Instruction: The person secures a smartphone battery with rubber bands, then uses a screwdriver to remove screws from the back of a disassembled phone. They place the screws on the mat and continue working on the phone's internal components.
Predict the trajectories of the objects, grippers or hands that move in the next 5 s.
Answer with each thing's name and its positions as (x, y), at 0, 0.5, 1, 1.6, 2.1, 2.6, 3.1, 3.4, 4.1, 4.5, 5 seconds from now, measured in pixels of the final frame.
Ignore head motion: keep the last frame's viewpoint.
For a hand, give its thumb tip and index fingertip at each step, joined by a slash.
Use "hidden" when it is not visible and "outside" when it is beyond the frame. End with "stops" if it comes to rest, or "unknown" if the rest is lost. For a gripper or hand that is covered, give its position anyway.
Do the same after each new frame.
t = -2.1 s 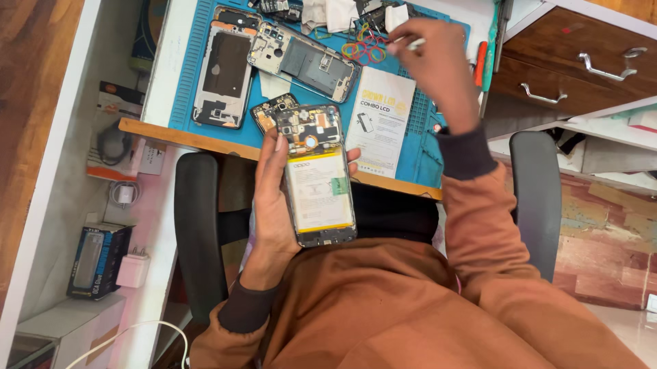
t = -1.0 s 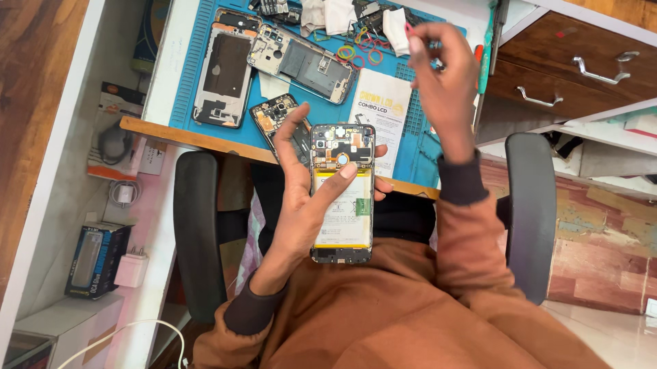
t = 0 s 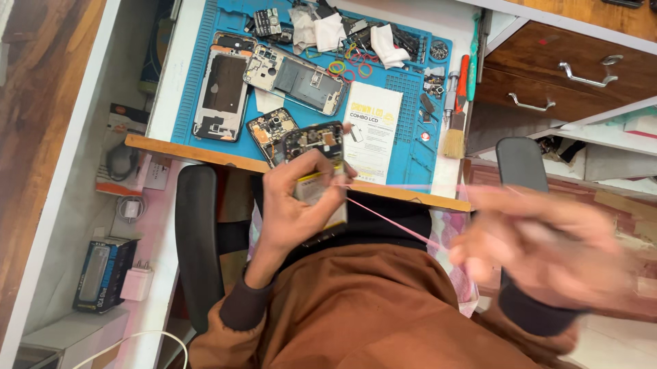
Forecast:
opened smartphone with white and yellow battery: (316, 184) (355, 218) (346, 214) (312, 187) (297, 189) (306, 177) (307, 180) (286, 168) (341, 196) (355, 200) (325, 180)
pink rubber band: (400, 210) (404, 196) (373, 217) (326, 180) (316, 187) (322, 174) hidden hidden hidden hidden (345, 176)
pink rubber band: hidden hidden hidden hidden hidden (349, 84) (331, 125) (339, 172) (386, 162) (365, 193) (322, 184)
left hand: (344, 177)/(329, 184) (379, 212)/(378, 174) (366, 216)/(375, 173) (290, 142)/(314, 122) (256, 140)/(282, 142) (303, 156)/(293, 126) (328, 163)/(312, 128) (316, 165)/(314, 167) (317, 168)/(352, 149) (334, 198)/(357, 162) (294, 149)/(310, 97)
right hand: (577, 247)/(531, 240) (385, 246)/(382, 131) (371, 258)/(349, 199) (355, 222)/(329, 197) (336, 238)/(323, 198) (351, 91)/(352, 77) (348, 126)/(341, 120) (395, 177)/(374, 175) (376, 209)/(365, 113) (361, 230)/(348, 183) (334, 253)/(318, 234)

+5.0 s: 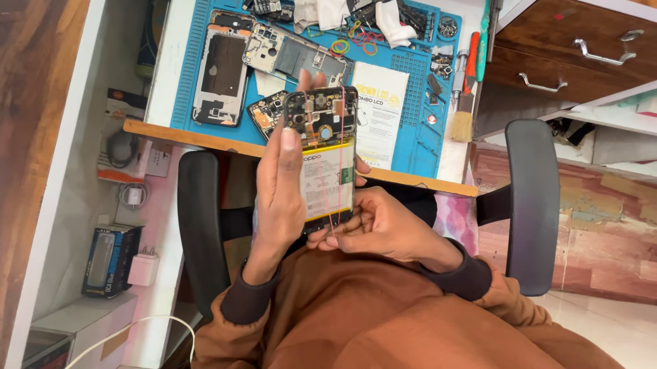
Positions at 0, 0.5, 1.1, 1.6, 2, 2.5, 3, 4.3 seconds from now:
opened smartphone with white and yellow battery: (322, 164) (326, 150) (329, 139) (313, 148) (312, 141) (307, 141) (297, 140) (336, 158)
pink rubber band: (342, 159) (341, 148) (343, 136) (327, 145) (326, 138) (321, 137) (310, 136) hidden
pink rubber band: (319, 169) (313, 153) (315, 144) (303, 154) (304, 157) (295, 148) (285, 144) hidden
pink rubber band: hidden hidden hidden hidden hidden hidden (366, 49) (413, 185)
left hand: (288, 131)/(305, 77) (294, 113)/(330, 108) (286, 108)/(325, 102) (284, 110)/(289, 144) (296, 122)/(300, 101) (306, 121)/(299, 101) (299, 131)/(281, 99) (353, 174)/(341, 174)
right hand: (333, 239)/(316, 220) (359, 218)/(337, 175) (334, 211)/(341, 165) (332, 217)/(332, 165) (336, 203)/(329, 165) (338, 206)/(325, 174) (367, 54)/(372, 45) (503, 182)/(479, 172)

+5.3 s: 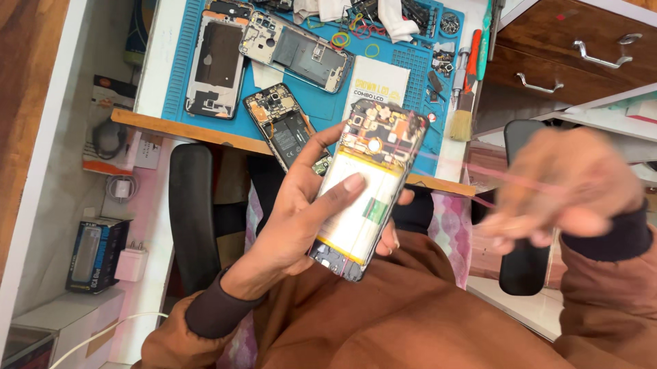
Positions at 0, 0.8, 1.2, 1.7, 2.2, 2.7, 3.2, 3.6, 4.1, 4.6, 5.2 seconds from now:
opened smartphone with white and yellow battery: (365, 190) (399, 186) (373, 203) (372, 207) (321, 182) (321, 176) (302, 136) (304, 108) (355, 157) (380, 208) (351, 210)
pink rubber band: (493, 184) (413, 176) (394, 176) (399, 175) (330, 141) (328, 134) hidden hidden hidden hidden hidden
pink rubber band: hidden hidden hidden hidden hidden hidden (374, 79) (367, 141) (453, 159) (383, 221) (361, 224)
left hand: (356, 180)/(358, 124) (386, 220)/(394, 155) (367, 211)/(378, 156) (369, 208)/(382, 148) (324, 177)/(302, 121) (327, 174)/(295, 114) (329, 137)/(332, 127) (346, 127)/(340, 131) (366, 180)/(364, 129) (344, 211)/(347, 191) (347, 228)/(344, 179)
right hand: (580, 223)/(513, 220) (407, 209)/(379, 138) (421, 203)/(384, 155) (419, 163)/(391, 150) (382, 79)/(381, 76) (334, 46)/(341, 44) (384, 68)/(375, 83) (405, 145)/(387, 148) (444, 202)/(430, 106) (388, 253)/(350, 181) (372, 245)/(335, 185)

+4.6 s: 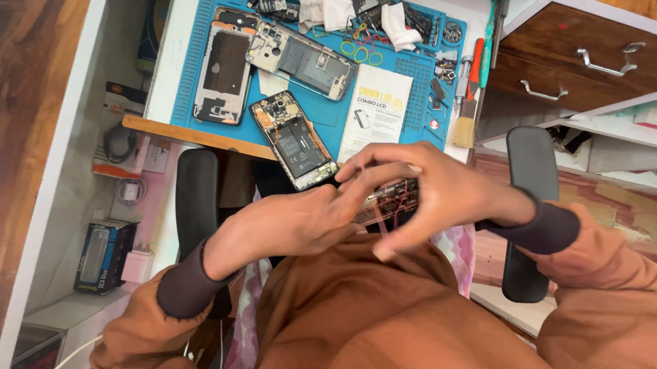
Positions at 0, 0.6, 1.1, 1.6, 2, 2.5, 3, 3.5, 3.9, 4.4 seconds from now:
opened smartphone with white and yellow battery: (378, 208) (350, 211) (330, 183) (340, 172) (390, 212) (368, 206) (348, 198) (324, 182) (335, 180) (314, 135)
pink rubber band: (380, 220) (359, 224) (383, 209) (393, 181) (399, 208) (373, 201) (356, 194) (326, 174) (336, 170) hidden
yellow rubber band: (375, 58) (375, 58) (375, 58) (375, 58) (375, 58) (375, 58) (375, 58) (375, 58) (355, 44) (357, 100)
left hand: (343, 211)/(345, 191) (345, 228)/(342, 180) (315, 173)/(315, 167) (334, 183)/(318, 168) (364, 236)/(374, 202) (356, 225)/(364, 184) (353, 198)/(350, 170) (322, 184)/(319, 150) (345, 179)/(328, 145) (344, 139)/(332, 111)
right hand: (385, 251)/(348, 181) (370, 244)/(333, 186) (443, 231)/(415, 243) (406, 207)/(468, 94) (390, 233)/(366, 185) (378, 218)/(364, 195) (398, 169)/(380, 161) (415, 77)/(414, 64) (359, 53)/(360, 46) (373, 107)/(363, 108)

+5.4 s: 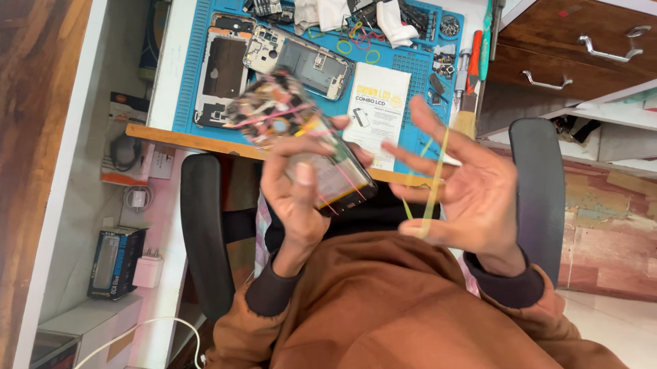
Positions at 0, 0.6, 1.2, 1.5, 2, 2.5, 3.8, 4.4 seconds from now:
opened smartphone with white and yellow battery: (306, 146) (328, 136) (381, 206) (383, 216) (363, 219) (370, 183) (321, 200) (322, 181)
yellow rubber band: (429, 182) (400, 161) (389, 209) (402, 237) (463, 217) (439, 179) (339, 162) (320, 132)
left hand: (313, 165)/(324, 150) (323, 174)/(238, 147) (345, 209)/(396, 158) (374, 227)/(403, 175) (370, 188)/(359, 163) (381, 176)/(356, 142) (334, 174)/(330, 149) (325, 177)/(283, 104)
right hand: (412, 224)/(421, 122) (374, 176)/(372, 144) (399, 217)/(386, 202) (405, 261)/(373, 198) (588, 291)/(515, 289) (428, 192)/(445, 88) (385, 83)/(382, 71) (339, 48)/(345, 42)

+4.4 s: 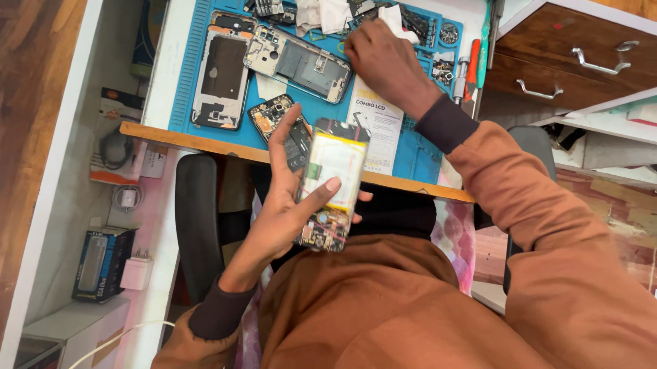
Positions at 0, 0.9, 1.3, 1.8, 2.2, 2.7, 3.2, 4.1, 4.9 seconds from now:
opened smartphone with white and yellow battery: (333, 186) (306, 164) (344, 193) (362, 228) (365, 217) (358, 175) (366, 169) (390, 201) (365, 199)
yellow rubber band: (341, 139) hidden hidden hidden hidden hidden (372, 122) hidden hidden
yellow rubber band: (346, 49) (418, 196) (428, 180) (387, 223) (381, 232) (393, 229) (437, 210) (416, 184) (369, 200)
left hand: (337, 182)/(295, 108) (316, 173)/(308, 173) (342, 207)/(358, 159) (364, 258)/(371, 172) (343, 240)/(370, 174) (368, 220)/(348, 161) (382, 205)/(369, 152) (364, 213)/(397, 173) (331, 203)/(365, 157)
right hand: (347, 51)/(354, 46) (586, 208)/(551, 235) (420, 214)/(410, 134) (387, 231)/(363, 209) (370, 255)/(350, 190) (407, 267)/(380, 251) (469, 262)/(481, 197) (409, 221)/(390, 146) (384, 198)/(375, 170)

